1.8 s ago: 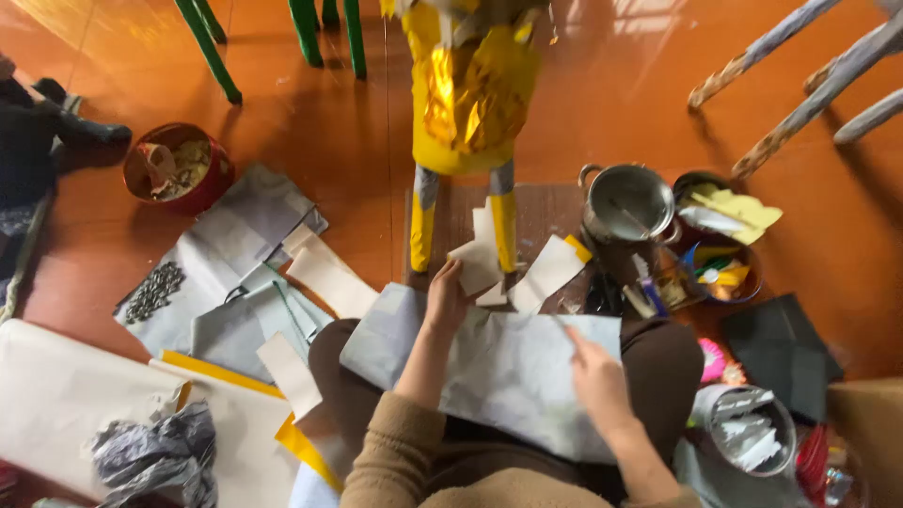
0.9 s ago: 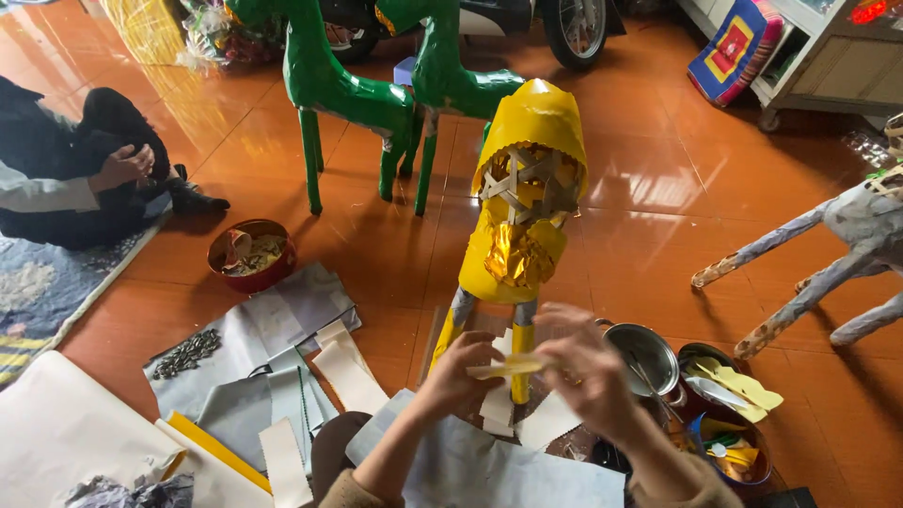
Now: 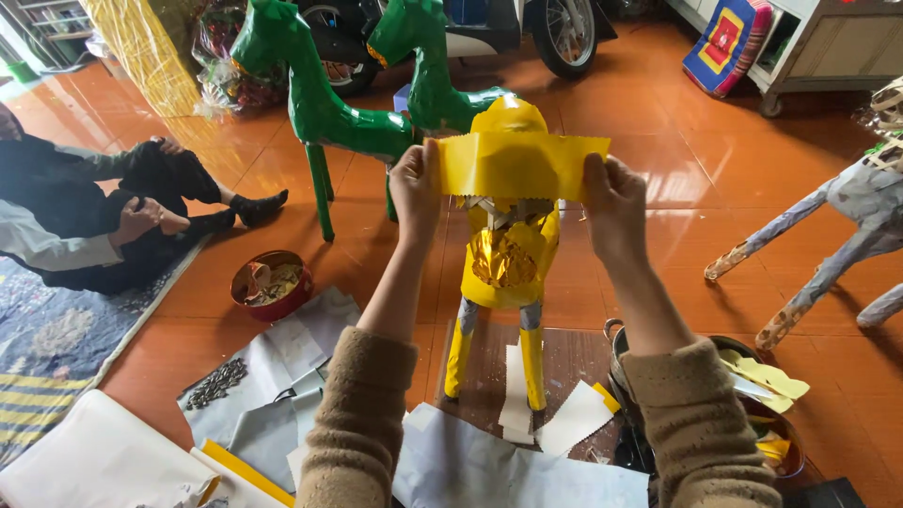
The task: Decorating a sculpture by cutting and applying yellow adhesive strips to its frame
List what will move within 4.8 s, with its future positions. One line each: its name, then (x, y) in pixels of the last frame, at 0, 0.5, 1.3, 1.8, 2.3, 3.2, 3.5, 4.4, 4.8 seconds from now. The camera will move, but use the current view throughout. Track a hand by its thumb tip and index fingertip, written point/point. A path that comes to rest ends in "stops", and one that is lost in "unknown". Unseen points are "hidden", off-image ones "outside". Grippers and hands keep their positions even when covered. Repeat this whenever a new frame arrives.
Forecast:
yellow paper strip with serrated edge: (516, 165) (515, 167) (518, 177) (517, 183) (516, 185) stops
yellow paper strip with serrated edge: (518, 391) (518, 391) (518, 391) (518, 391) (518, 391) (511, 444) (506, 412) stops
thin glue stick: (654, 364) (654, 364) (654, 364) (654, 364) (654, 364) (654, 364) (674, 366) (629, 402) (495, 387)
left hand: (427, 142)/(439, 169) (463, 144)/(474, 169) (473, 158)/(482, 168) (492, 231)/(482, 204) (469, 239)/(479, 218) (500, 431)/(493, 430) (491, 425)/(485, 418) (500, 432)/(497, 419) (502, 436)/(497, 427)
right hand: (589, 158)/(576, 182) (568, 161)/(561, 184) (558, 159)/(550, 176) (529, 226)/(578, 190) (582, 249)/(594, 232) (543, 430)/(535, 420) (685, 387)/(686, 387) (645, 426)/(633, 422) (532, 428)/(518, 410)

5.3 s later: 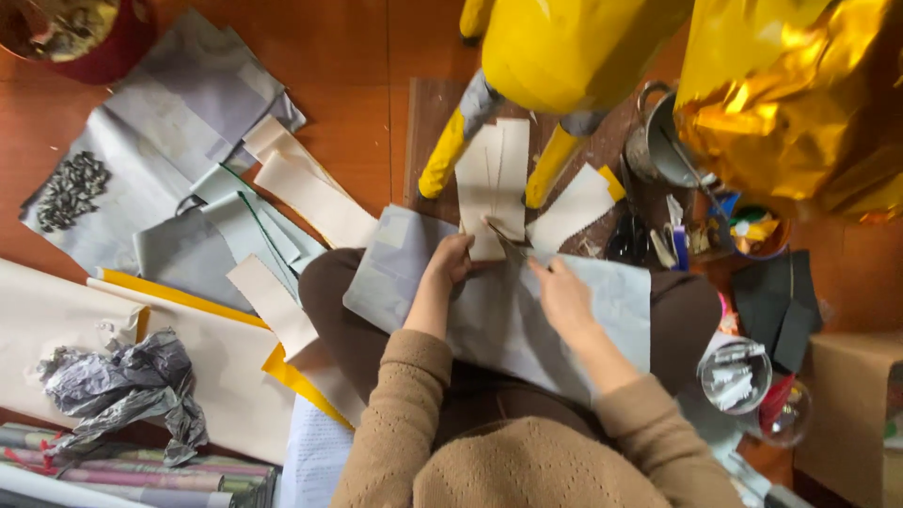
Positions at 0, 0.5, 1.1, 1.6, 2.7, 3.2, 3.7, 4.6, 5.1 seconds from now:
yellow paper strip with serrated edge: (481, 198) (474, 205) (475, 203) (476, 206) (522, 189) (537, 205) (632, 162) outside outside
thin glue stick: (509, 241) (501, 295) (478, 187) (478, 190) (692, 159) (698, 178) stops
left hand: (483, 230)/(481, 229) (470, 230)/(463, 232) (473, 241)/(467, 242) (477, 242)/(468, 242) (516, 195)/(528, 186) (522, 219)/(515, 196) (549, 193)/(568, 177) unknown
right hand: (547, 284)/(531, 264) (533, 336)/(520, 315) (504, 230)/(493, 205) (508, 224)/(493, 204) (688, 200)/(688, 176) (607, 227)/(607, 232) outside outside outside

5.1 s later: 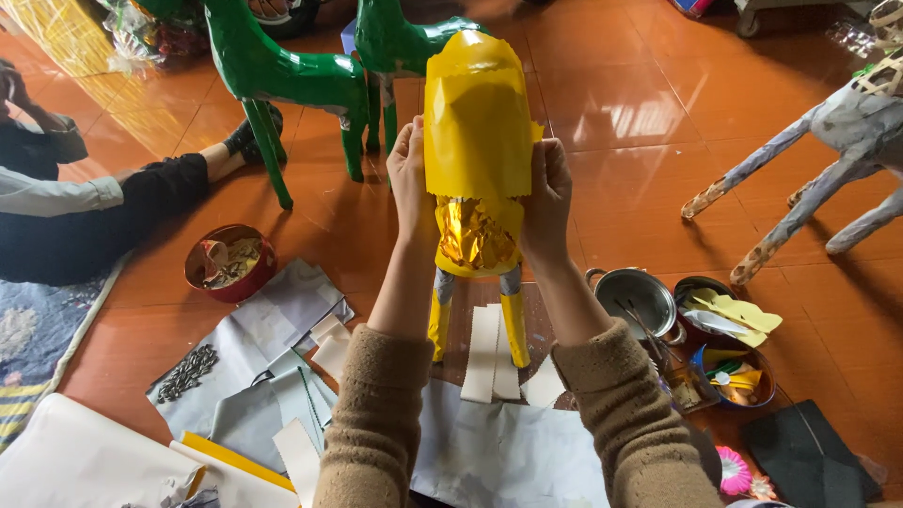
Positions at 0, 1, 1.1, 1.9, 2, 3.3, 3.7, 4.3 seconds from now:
left hand: (418, 121)/(434, 145) (459, 201)/(458, 172) (454, 199)/(458, 175) (451, 195)/(459, 192) (461, 201)/(461, 205) (473, 397)/(476, 390) (469, 381)/(485, 397) (479, 406)/(486, 389)
right hand: (538, 142)/(528, 164) (505, 170)/(531, 122) (500, 174)/(525, 127) (524, 191)/(521, 163) (527, 189)/(505, 172) (500, 389)/(504, 384) (495, 402)/(494, 393) (570, 368)/(568, 364)

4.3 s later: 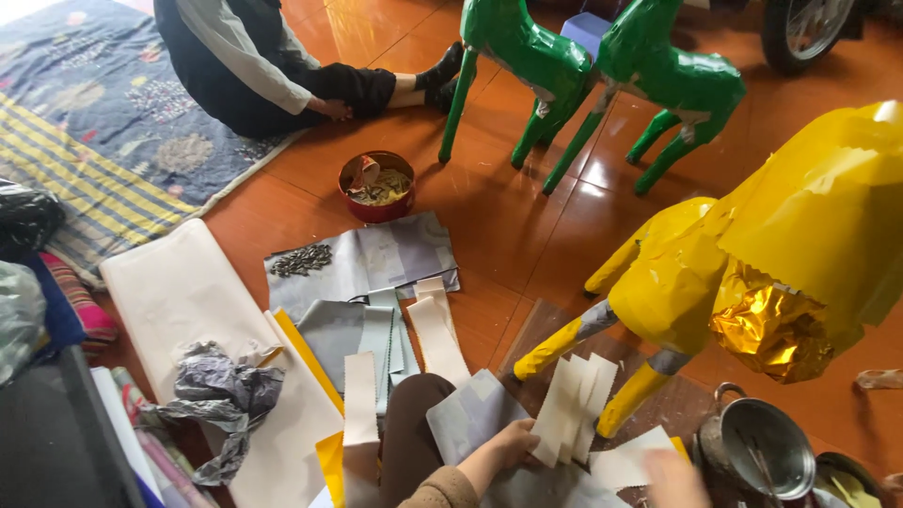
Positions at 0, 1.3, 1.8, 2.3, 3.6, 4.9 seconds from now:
thin glue stick: (759, 466) hidden hidden (736, 437) (584, 412) (574, 492)

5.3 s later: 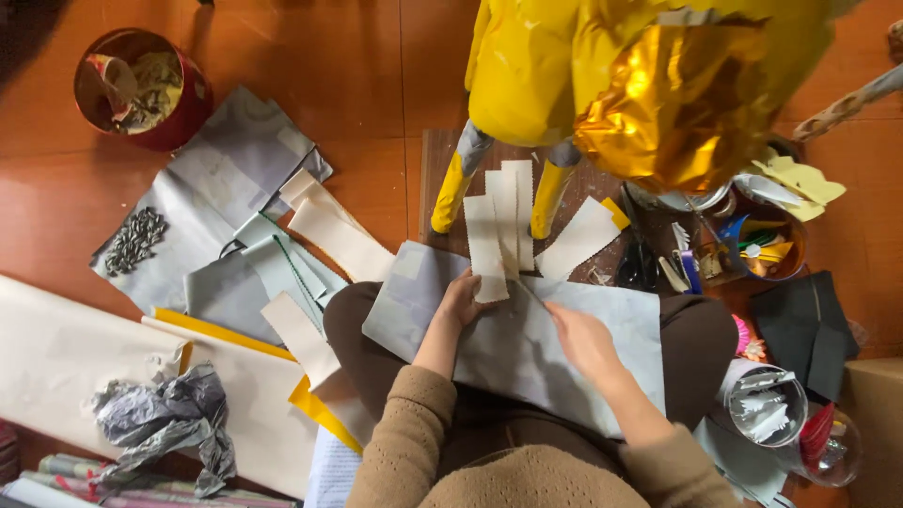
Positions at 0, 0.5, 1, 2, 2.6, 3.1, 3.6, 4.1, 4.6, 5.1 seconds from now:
yellow paper strip with serrated edge: (485, 248) (486, 250) (493, 252) (513, 254) (491, 266) (505, 269) (645, 269) outside outside (664, 11)
thin glue stick: (533, 295) (497, 224) (508, 225) (678, 189) (689, 207) stops
left hand: (483, 274)/(483, 260) (488, 276)/(488, 261) (505, 308)/(492, 279) (496, 251)/(514, 237) (491, 266)/(530, 259) (439, 260)/(453, 240) (457, 276)/(479, 241) outside outside outside
right hand: (557, 318)/(543, 308) (521, 266)/(510, 242) (532, 260)/(524, 243) (693, 221)/(696, 220) (549, 263)/(549, 251) (591, 287)/(580, 284) (794, 270)/(799, 264) (823, 20)/(822, 4) outside outside

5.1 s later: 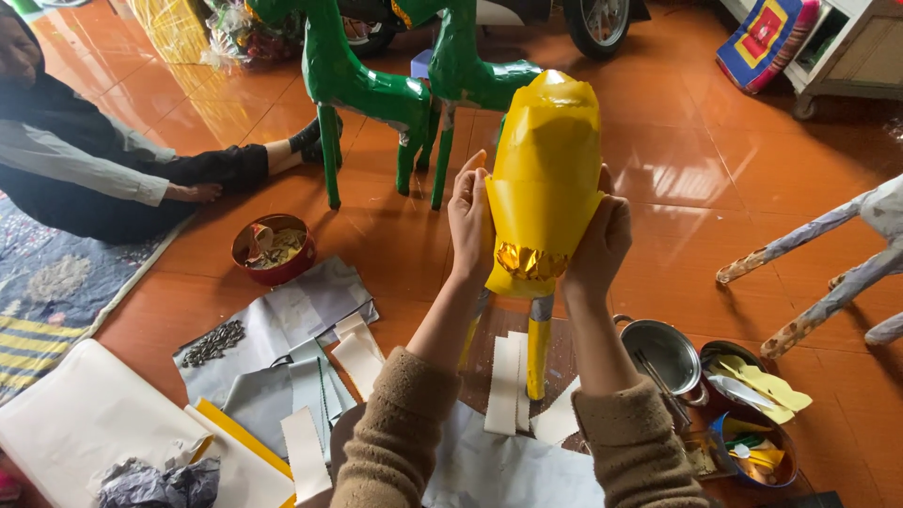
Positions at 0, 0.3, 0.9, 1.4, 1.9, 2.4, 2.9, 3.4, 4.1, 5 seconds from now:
yellow paper strip with serrated edge: (542, 217) (542, 217) (538, 213) (539, 216) (540, 211) (559, 210) (551, 213) (530, 220) (534, 219) (540, 220)
left hand: (481, 174)/(498, 186) (491, 164)/(506, 180) (491, 170)/(504, 181) (513, 181)/(506, 157) (465, 218)/(472, 189) (488, 214)/(494, 187) (486, 209)/(506, 186) (475, 202)/(511, 193) (493, 185)/(512, 168) (483, 205)/(499, 184)
right hand: (613, 189)/(589, 215) (606, 198)/(586, 217) (590, 204)/(581, 216) (588, 192)/(595, 191) (607, 232)/(618, 200) (596, 229)/(613, 197) (559, 231)/(600, 208) (585, 265)/(597, 236) (588, 245)/(607, 205) (599, 231)/(617, 198)

